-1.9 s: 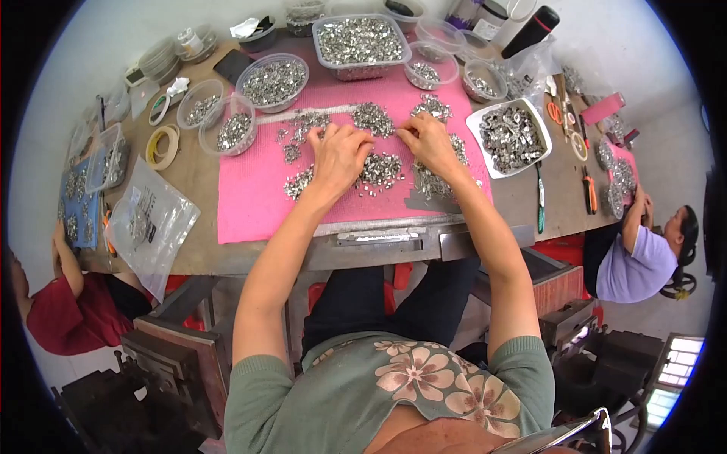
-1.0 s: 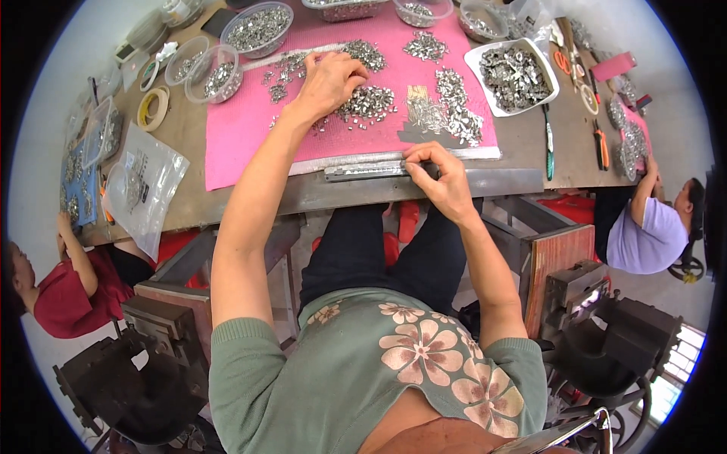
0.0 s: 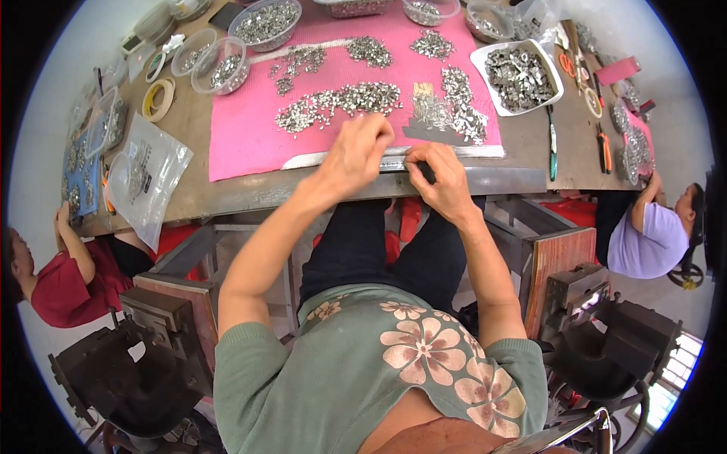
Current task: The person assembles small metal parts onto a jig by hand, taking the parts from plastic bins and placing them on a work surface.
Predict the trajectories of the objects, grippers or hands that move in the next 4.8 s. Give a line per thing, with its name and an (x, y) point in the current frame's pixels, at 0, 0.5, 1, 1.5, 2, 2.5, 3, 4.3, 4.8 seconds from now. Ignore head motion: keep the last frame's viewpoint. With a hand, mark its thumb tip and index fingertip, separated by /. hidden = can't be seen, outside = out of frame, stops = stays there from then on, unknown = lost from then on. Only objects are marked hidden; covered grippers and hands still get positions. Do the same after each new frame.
left hand: (388, 138)/(386, 136) (397, 160)/(397, 155) (400, 168)/(395, 163) (369, 70)/(364, 67) (385, 138)/(384, 136) (386, 138)/(382, 134) (382, 153)/(382, 149) (394, 169)/(394, 149) (393, 161)/(394, 145)
right hand: (412, 166)/(415, 160) (413, 167)/(415, 159) (417, 104)/(416, 98) (391, 68)/(397, 66) (434, 114)/(431, 110) (430, 135)/(425, 130) (431, 138)/(430, 133) (415, 159)/(414, 155) (411, 167)/(411, 160)

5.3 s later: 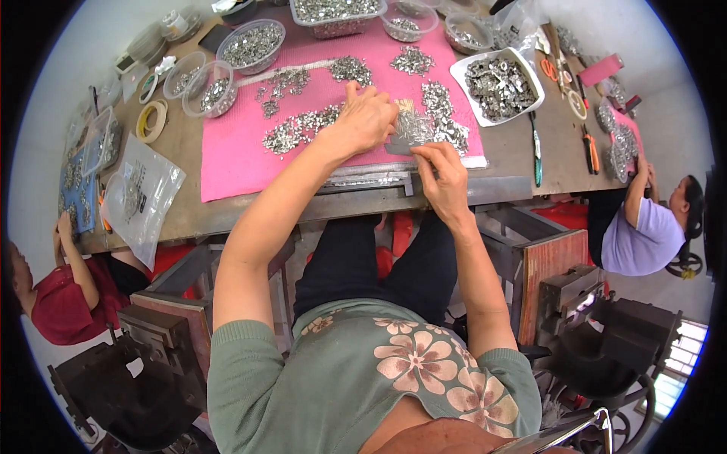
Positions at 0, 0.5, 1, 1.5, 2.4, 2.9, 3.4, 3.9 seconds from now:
left hand: (390, 127)/(389, 121) (367, 141)/(367, 135) (372, 176)/(371, 170) (368, 171)/(366, 169) (380, 176)/(376, 172) (376, 178)/(375, 174) (378, 183)/(380, 178) (381, 184)/(382, 176)
right hand: (419, 156)/(416, 149) (401, 131)/(398, 127) (394, 156)/(398, 153) (391, 178)/(393, 173) (406, 167)/(402, 161) (407, 167)/(402, 163) (407, 167)/(402, 162) (365, 122)/(360, 118)

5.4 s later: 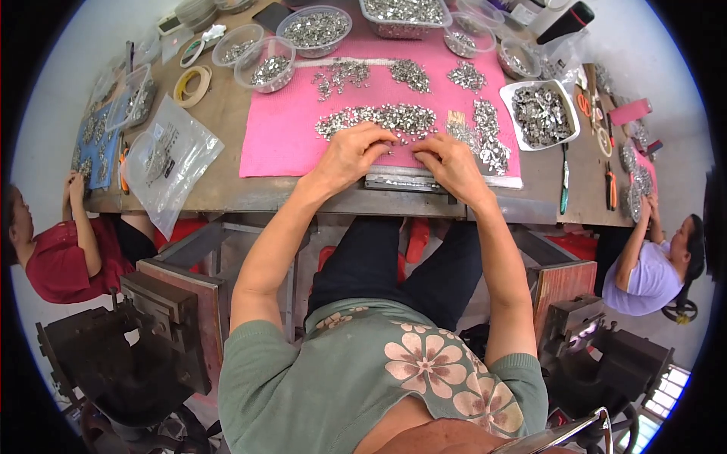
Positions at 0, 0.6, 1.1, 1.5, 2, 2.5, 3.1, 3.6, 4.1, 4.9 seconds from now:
left hand: (386, 147)/(391, 141) (372, 149)/(368, 145) (367, 154)/(365, 150) (366, 155)/(365, 150) (384, 176)/(383, 170) (387, 181)/(387, 174) (389, 187)/(388, 179) (378, 141)/(380, 135) (375, 143)/(379, 140) (372, 153)/(372, 150)
right hand: (417, 157)/(420, 154) (411, 173)/(413, 166) (402, 181)/(405, 175) (401, 167)/(404, 163) (406, 167)/(409, 163) (405, 181)/(408, 177) (406, 184)/(408, 177) (408, 177)/(408, 170) (413, 160)/(417, 158) (417, 180)/(420, 177)

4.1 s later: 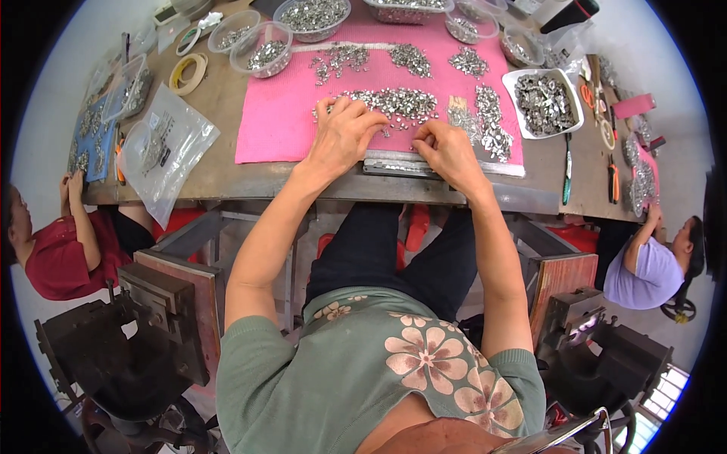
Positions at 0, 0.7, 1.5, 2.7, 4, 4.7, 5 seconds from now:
left hand: (375, 129)/(379, 126) (371, 139)/(372, 136) (400, 166)/(400, 161) (389, 137)/(390, 131) (366, 137)/(366, 132) (412, 166)/(413, 161) (416, 168)/(415, 162)
right hand: (414, 147)/(418, 144) (418, 167)/(421, 163) (426, 165)/(426, 159) (404, 129)/(405, 125) (405, 144)/(408, 140) (415, 137)/(418, 133) (412, 138)/(411, 132)

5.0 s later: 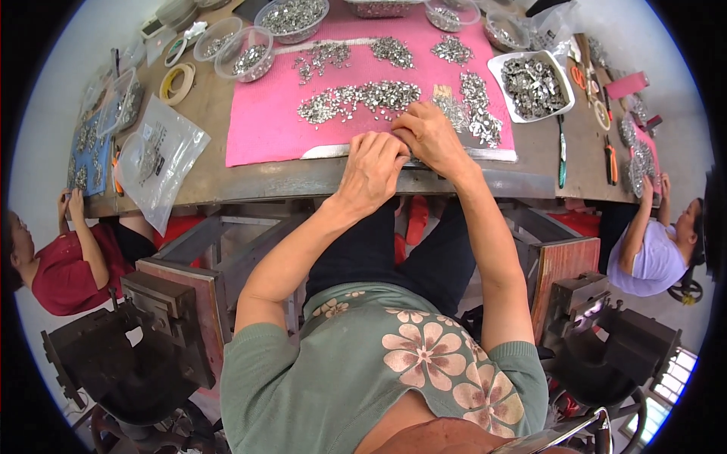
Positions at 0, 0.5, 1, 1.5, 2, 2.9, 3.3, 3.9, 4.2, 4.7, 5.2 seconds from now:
dark metal jig base with holes: (413, 165) (413, 165) (413, 165) (413, 165) (398, 164) (593, 318) stops
narrow metal jig strip holding silver parts: (413, 161) (413, 161) (413, 161) (413, 161) (398, 160) (595, 317) (593, 321) (595, 320) hidden hidden hidden
left hand: (403, 159)/(402, 153) (401, 168)/(402, 156) (399, 165)/(396, 150) (399, 165)/(396, 151) (391, 168)/(384, 146) (573, 267)/(584, 259) (583, 287)/(589, 283) (547, 322)/(580, 291) (552, 324)/(585, 298) unknown
right hand: (398, 129)/(397, 123) (420, 155)/(422, 150) (416, 160)/(417, 154) (417, 162)/(419, 155) (436, 174)/(435, 149) (551, 323)/(566, 325) (552, 308)/(563, 318) (551, 445)/(547, 452) outside outside (560, 453)/outside

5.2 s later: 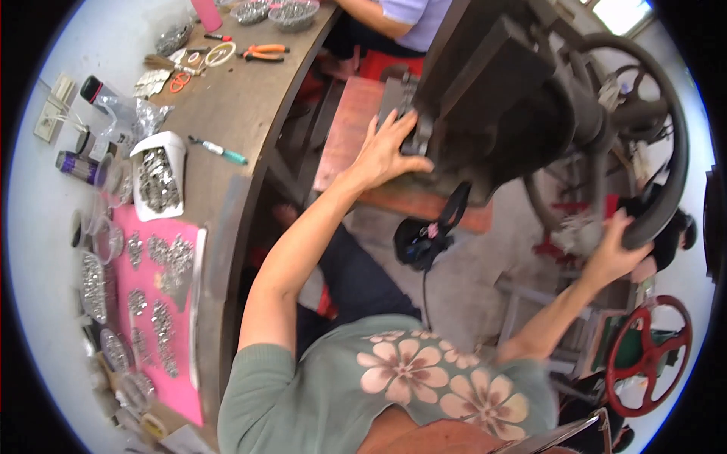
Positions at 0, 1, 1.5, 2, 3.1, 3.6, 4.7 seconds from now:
dark metal jig base with holes: (413, 134) (421, 146) (294, 220) (215, 311) (215, 314) (214, 321) (215, 315)
narrow metal jig strip holding silver parts: hidden (419, 143) (271, 229) (191, 332) (184, 396) stops
left hand: (429, 170)/(414, 115) (414, 155)/(416, 131) (286, 236)/(273, 224) (218, 329)/(205, 325) (219, 373)/(217, 364) (217, 333)/(191, 336) (171, 266)/(169, 265)

